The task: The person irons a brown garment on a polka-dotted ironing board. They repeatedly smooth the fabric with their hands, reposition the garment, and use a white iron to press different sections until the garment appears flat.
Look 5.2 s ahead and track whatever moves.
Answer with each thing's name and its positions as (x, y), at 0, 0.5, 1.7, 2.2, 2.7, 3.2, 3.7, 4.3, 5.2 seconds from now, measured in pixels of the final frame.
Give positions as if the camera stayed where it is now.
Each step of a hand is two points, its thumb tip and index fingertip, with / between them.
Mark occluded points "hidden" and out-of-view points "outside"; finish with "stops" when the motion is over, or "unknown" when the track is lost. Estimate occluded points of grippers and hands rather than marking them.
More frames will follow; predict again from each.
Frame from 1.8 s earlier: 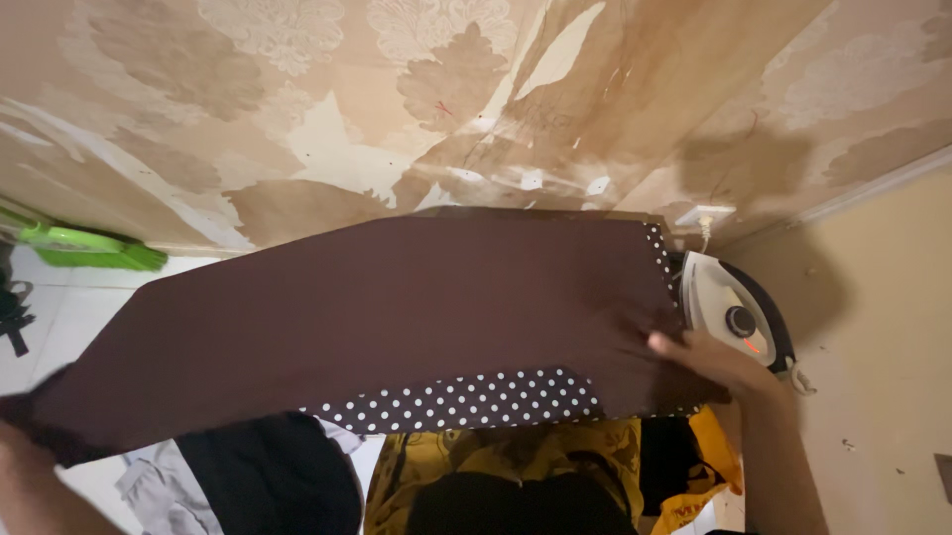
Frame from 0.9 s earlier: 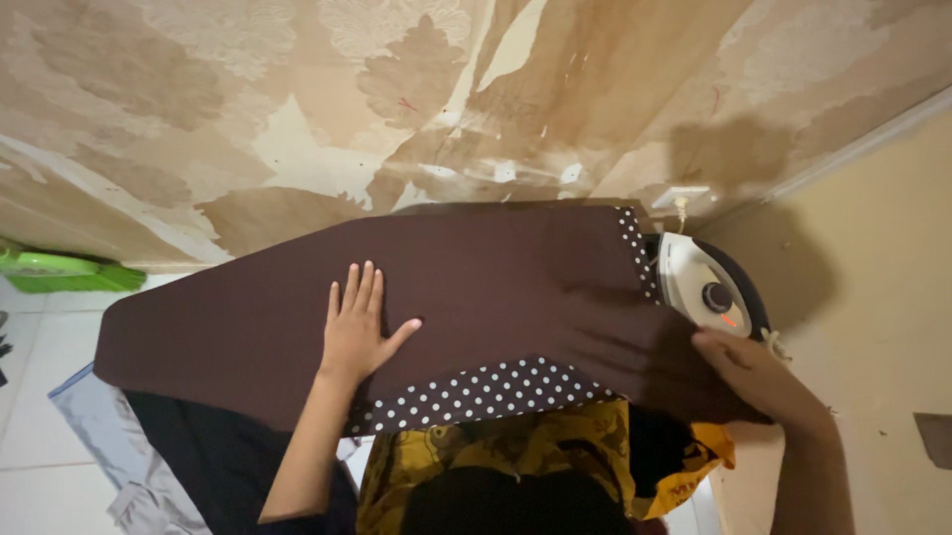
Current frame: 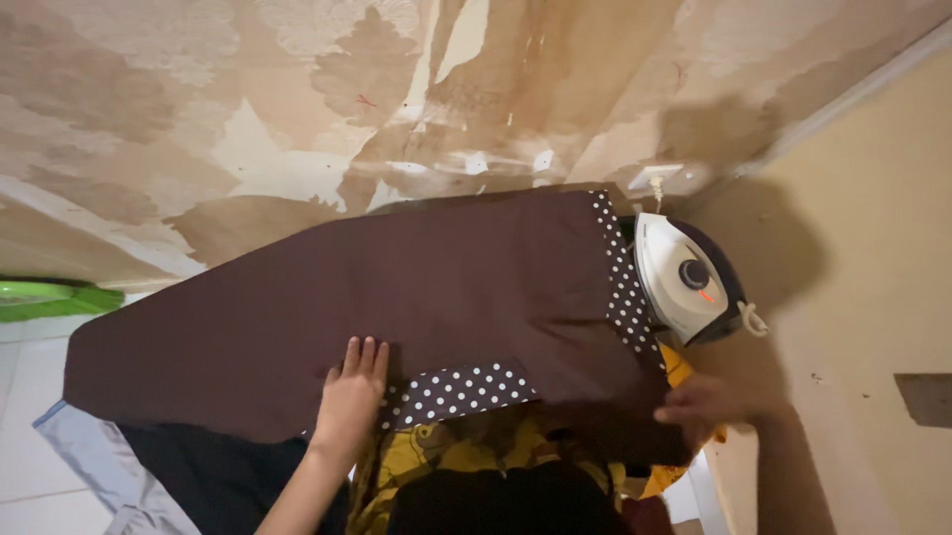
brown garment: (372, 297) (355, 303) (357, 310) (369, 307) (330, 314) stops
white iron: (686, 276) (686, 276) (686, 276) (686, 276) (681, 270) (502, 283) (463, 242) (541, 261) (577, 257)
left hand: (357, 385)/(381, 337) (347, 391)/(373, 340) (414, 395)/(465, 357) (499, 387)/(505, 375) (423, 322)/(396, 280) (418, 330)/(386, 286) (412, 330)/(378, 288) (391, 327)/(377, 289) (385, 328)/(375, 287)
right hand: (661, 403)/(666, 399) (588, 228)/(597, 243) (576, 345)/(611, 306) (624, 319)/(642, 288) (681, 230)/(693, 220) (492, 260)/(490, 235) (451, 225)/(451, 202) (537, 283)/(555, 248) (571, 270)/(594, 237)

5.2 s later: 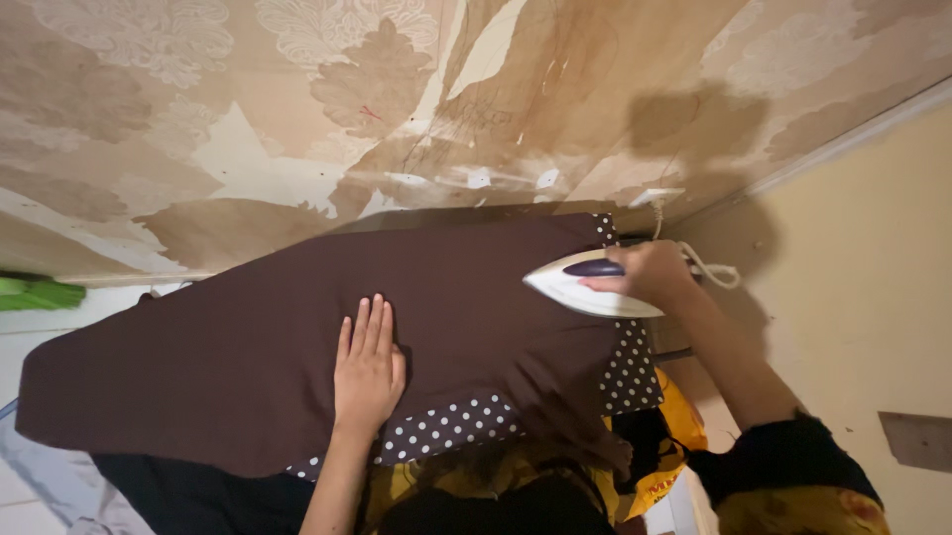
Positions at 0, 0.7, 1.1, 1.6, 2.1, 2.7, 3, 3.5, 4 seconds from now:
white iron: (595, 281) (566, 243) (582, 272) (582, 258) (465, 248) (538, 237) (478, 249) (404, 251) (447, 322)
left hand: (393, 347)/(383, 304) (393, 350)/(382, 306) (391, 349)/(379, 304) (392, 349)/(381, 305) (387, 350)/(386, 316) (387, 351)/(387, 320) (391, 353)/(390, 323) (376, 346)/(357, 313) (326, 362)/(303, 332)
right hand: (586, 292)/(609, 259) (551, 236)/(590, 218) (579, 280)/(597, 251) (572, 266)/(602, 241) (450, 258)/(476, 218) (509, 232)/(542, 207) (457, 252)/(487, 219) (372, 244)/(413, 220) (430, 348)/(456, 306)

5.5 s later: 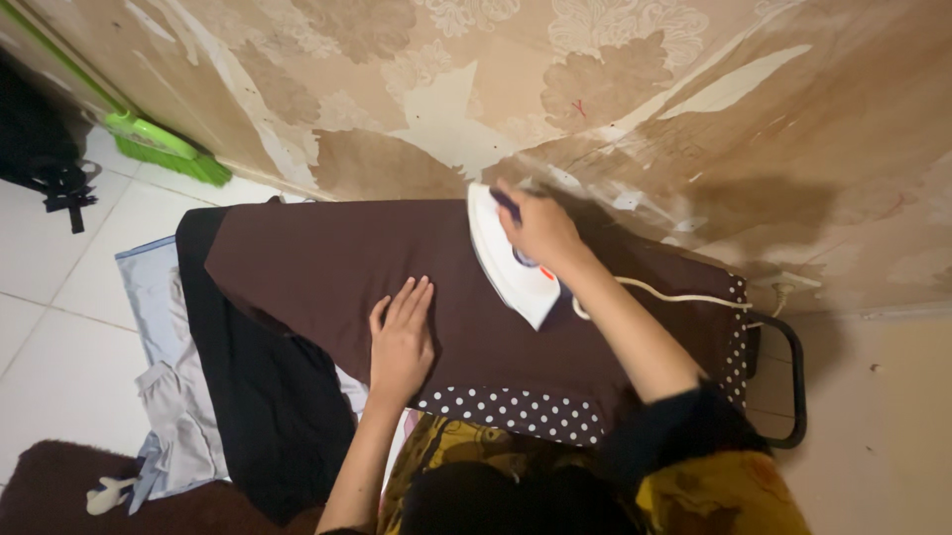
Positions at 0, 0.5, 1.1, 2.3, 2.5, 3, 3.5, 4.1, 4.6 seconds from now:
white iron: (513, 256) (559, 344) (552, 351) (567, 338) (546, 336) (558, 237) (590, 331) (661, 298) (697, 317)
left hand: (420, 322)/(427, 285) (367, 304)/(379, 284) (361, 304)/(371, 280) (387, 316)/(404, 296) (402, 321)/(414, 300) (405, 322)/(417, 301) (406, 325)/(417, 303) (424, 320)/(425, 296) (462, 304)/(448, 269)
right hand: (502, 211)/(504, 181) (538, 373)/(562, 344) (515, 386)/(543, 356) (535, 367)/(549, 338) (510, 353)/(536, 325) (528, 219)/(559, 214) (560, 364)/(582, 336) (611, 290)/(633, 283) (652, 300)/(681, 308)

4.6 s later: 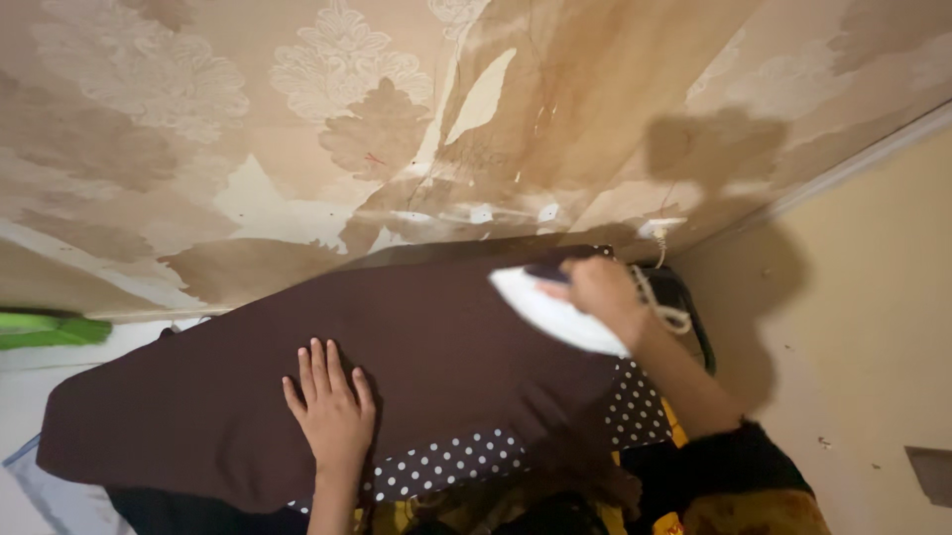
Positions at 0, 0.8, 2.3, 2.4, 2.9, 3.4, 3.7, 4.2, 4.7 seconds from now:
brown garment: (350, 364) (350, 364) (365, 352) (363, 353) (364, 329) (365, 266) (372, 241) (395, 337) (384, 376)
white iron: (558, 306) (596, 328) (704, 352) stops
left hand: (355, 371)/(328, 343) (352, 370)/(324, 340) (456, 392)/(453, 391) (465, 402)/(463, 394) (176, 437)/(170, 422) (34, 346)/(36, 324) outside (67, 480)/(68, 464) outside
right hand: (540, 290)/(572, 284) (580, 316)/(606, 302) (494, 421)/(496, 350) (486, 406)/(476, 362) (543, 311)/(526, 290) (626, 209)/(621, 196) (701, 205)/(691, 186) (664, 372)/(650, 360) (637, 426)/(634, 412)

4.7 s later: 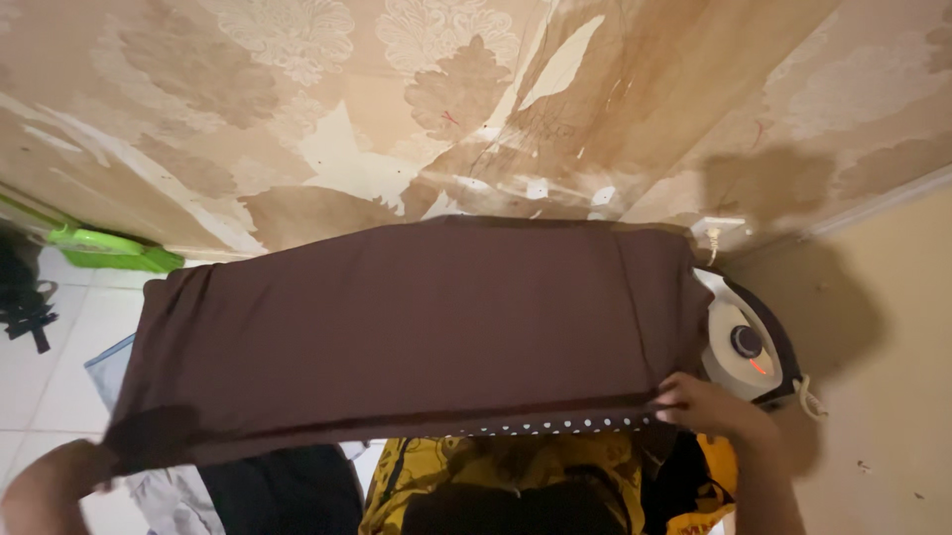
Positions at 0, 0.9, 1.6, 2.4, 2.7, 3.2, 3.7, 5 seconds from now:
brown garment: (416, 334) (429, 323) (429, 323) (429, 323) (451, 303) (465, 311) (441, 327) (475, 329)
white iron: (744, 337) (744, 337) (744, 337) (759, 327) (821, 326) (895, 315) (921, 317) (845, 281)
left hand: (121, 441)/(106, 439) (444, 301)/(429, 265) (551, 327)/(548, 287) (578, 302)/(560, 273) (702, 328)/(673, 294) (716, 341)/(728, 321) (730, 381)/(726, 366) (574, 223)/(574, 214)
right hand: (660, 416)/(657, 404) (550, 298)/(566, 263) (581, 312)/(587, 286) (738, 316)/(751, 312) (788, 321)/(806, 313) (851, 317)/(868, 314) (888, 313)/(908, 309) (797, 277)/(818, 259)

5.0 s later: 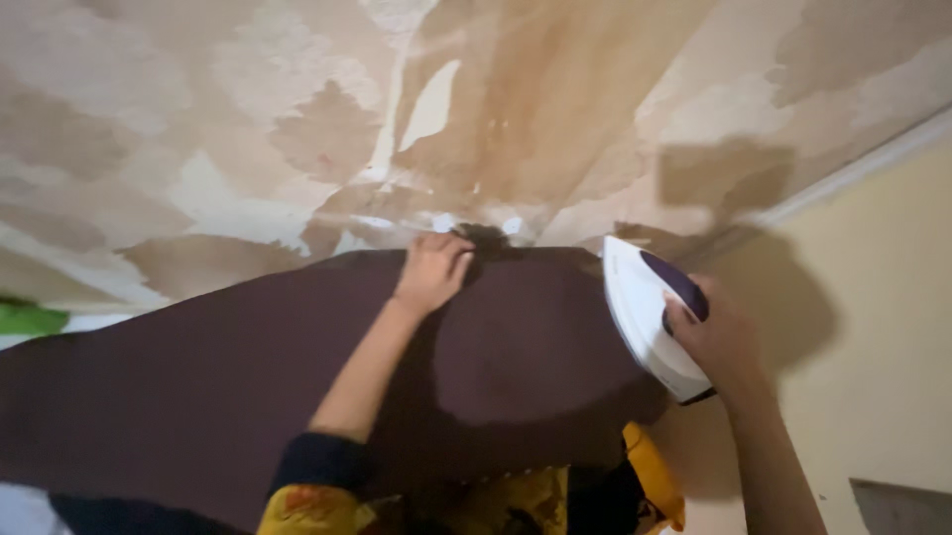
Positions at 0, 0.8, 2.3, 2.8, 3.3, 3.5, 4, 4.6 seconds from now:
brown garment: (364, 379) (324, 383) stops
white iron: (656, 315) (380, 333) (387, 284) (504, 277) (359, 288) (309, 297) (349, 375) (327, 327)
left hand: (467, 258)/(467, 249) (228, 355)/(207, 324) (209, 360)/(200, 327) stops
right hand: (668, 298)/(687, 279) (372, 322)/(400, 293) (379, 278)/(401, 243) (494, 271)/(521, 246) (352, 288)/(378, 257) (300, 290)/(327, 261) (350, 396)/(370, 359) (322, 326)/(349, 296)

